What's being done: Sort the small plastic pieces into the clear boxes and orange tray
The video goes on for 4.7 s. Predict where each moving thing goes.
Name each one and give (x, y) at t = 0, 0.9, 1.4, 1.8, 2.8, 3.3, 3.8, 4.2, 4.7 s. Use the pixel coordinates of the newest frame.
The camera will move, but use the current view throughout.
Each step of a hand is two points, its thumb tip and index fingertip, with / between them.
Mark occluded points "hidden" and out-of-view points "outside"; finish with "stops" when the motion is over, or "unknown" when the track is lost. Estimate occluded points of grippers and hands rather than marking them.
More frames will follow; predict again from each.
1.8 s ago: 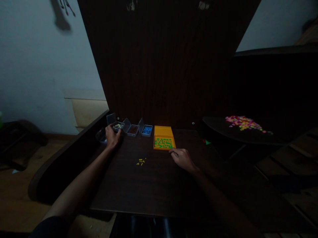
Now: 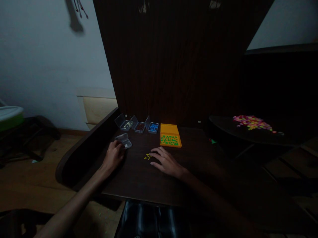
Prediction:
small clear box for yellow pieces: (124, 141) (143, 141) (143, 141) stops
left hand: (124, 150)/(124, 149) (143, 149)/(141, 132) (143, 149)/(142, 133) (143, 149)/(143, 133) (144, 151)/(144, 135) stops
right hand: (152, 163)/(148, 156) (152, 163)/(146, 166) (152, 163)/(148, 166) (154, 168)/(147, 158) (148, 167)/(144, 166) (154, 162)/(149, 166) (155, 162)/(150, 165) (158, 164)/(151, 162) (158, 165)/(151, 162)

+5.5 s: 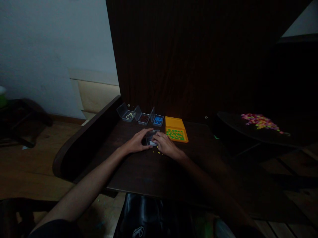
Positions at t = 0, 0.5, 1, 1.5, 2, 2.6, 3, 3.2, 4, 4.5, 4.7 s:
right hand: (155, 142)/(152, 143) (155, 140)/(152, 142) (165, 148)/(161, 146) (160, 153)/(152, 149) (160, 155)/(156, 157) (161, 150)/(158, 152) (158, 138)/(156, 139) (154, 139)/(150, 140) (151, 159)/(155, 145) (155, 156)/(148, 155) (157, 153)/(150, 156)

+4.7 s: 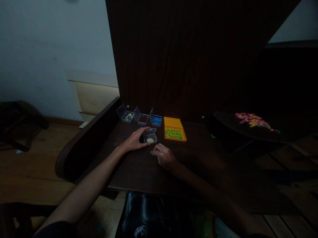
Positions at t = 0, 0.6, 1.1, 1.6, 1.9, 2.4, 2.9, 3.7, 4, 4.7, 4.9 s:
small clear box for yellow pieces: (150, 137) (149, 136) (149, 137) (139, 130) (125, 128) (122, 126) (120, 124) stops
bunch of small yellow pieces: (151, 140) (151, 140) (151, 140) (142, 134) (128, 130) (124, 128) stops
left hand: (149, 144)/(150, 128) (149, 144)/(150, 128) (149, 144)/(150, 128) (140, 136)/(138, 123) (129, 131)/(122, 120) (126, 128)/(118, 119) (152, 129)/(148, 118) (171, 140)/(166, 124) stops
right hand: (156, 153)/(150, 156) (151, 141)/(148, 143) (155, 138)/(149, 139) (176, 139)/(171, 139) (189, 136)/(184, 132) (189, 136)/(184, 133) (188, 134)/(185, 131) (181, 125)/(179, 126) (182, 126)/(180, 125) (183, 125)/(183, 123) (184, 126)/(183, 124)

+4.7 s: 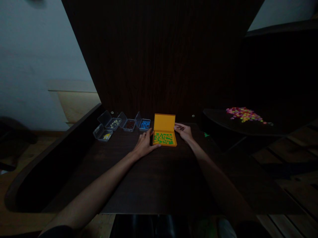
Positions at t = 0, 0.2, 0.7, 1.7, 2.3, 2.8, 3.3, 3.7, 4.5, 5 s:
orange lidded tray of green pieces: (164, 134) (165, 133) (165, 136) (164, 138) (164, 138) (163, 138) (170, 128) (170, 126) (170, 125) (172, 126)
clear box of blue pieces: (145, 124) (145, 124) (145, 124) (145, 124) (145, 124) (145, 124) (145, 124) (146, 126) (148, 128) (152, 130)
left hand: (160, 146)/(152, 128) (160, 146)/(152, 129) (160, 146)/(151, 126) (159, 146)/(155, 133) (160, 145)/(156, 136) (160, 147)/(154, 131) (152, 139)/(149, 130) (149, 136)/(147, 132) (148, 136)/(147, 138) (150, 138)/(149, 140)

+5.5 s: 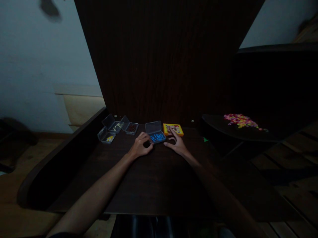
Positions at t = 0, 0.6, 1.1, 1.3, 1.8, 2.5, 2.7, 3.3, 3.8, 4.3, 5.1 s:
clear box of blue pieces: (157, 136) (159, 141) (159, 142) stops
left hand: (153, 143)/(152, 144) (155, 147)/(153, 131) (154, 148)/(154, 129) (155, 148)/(159, 138) (155, 148)/(159, 141) stops
right hand: (165, 143)/(168, 127) (161, 148)/(166, 130) (161, 148)/(164, 139) (161, 148)/(165, 141) (160, 148)/(162, 142) (160, 148)/(156, 139) stops

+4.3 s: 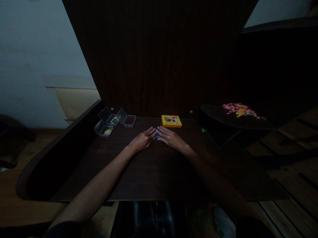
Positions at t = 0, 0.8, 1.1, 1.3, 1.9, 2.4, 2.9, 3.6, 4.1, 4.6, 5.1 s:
clear box of blue pieces: (158, 135) (159, 134) (157, 133) (157, 133) (172, 119) (171, 118) stops
clear box of dark red pieces: (129, 120) (129, 120) (129, 120) (129, 120) (129, 120) (129, 120) (129, 119) (134, 121) (141, 124) (152, 130) (155, 132)
left hand: (154, 139)/(158, 132) (154, 139)/(158, 132) (152, 139)/(155, 128) (146, 132)/(147, 124) (139, 131)/(139, 125) (139, 130)/(138, 124) (137, 129)/(136, 123) (135, 127)/(138, 127) (142, 131)/(144, 131) (151, 137)/(152, 138) (152, 139)/(151, 132)
right hand: (158, 139)/(154, 132) (158, 139)/(155, 131) (158, 139)/(155, 129) (158, 138)/(156, 129) (173, 123)/(170, 116) (173, 121)/(169, 116) (172, 120)/(172, 110) (169, 131)/(171, 120) (169, 132)/(170, 121) (161, 139)/(166, 122) (160, 140)/(167, 121)

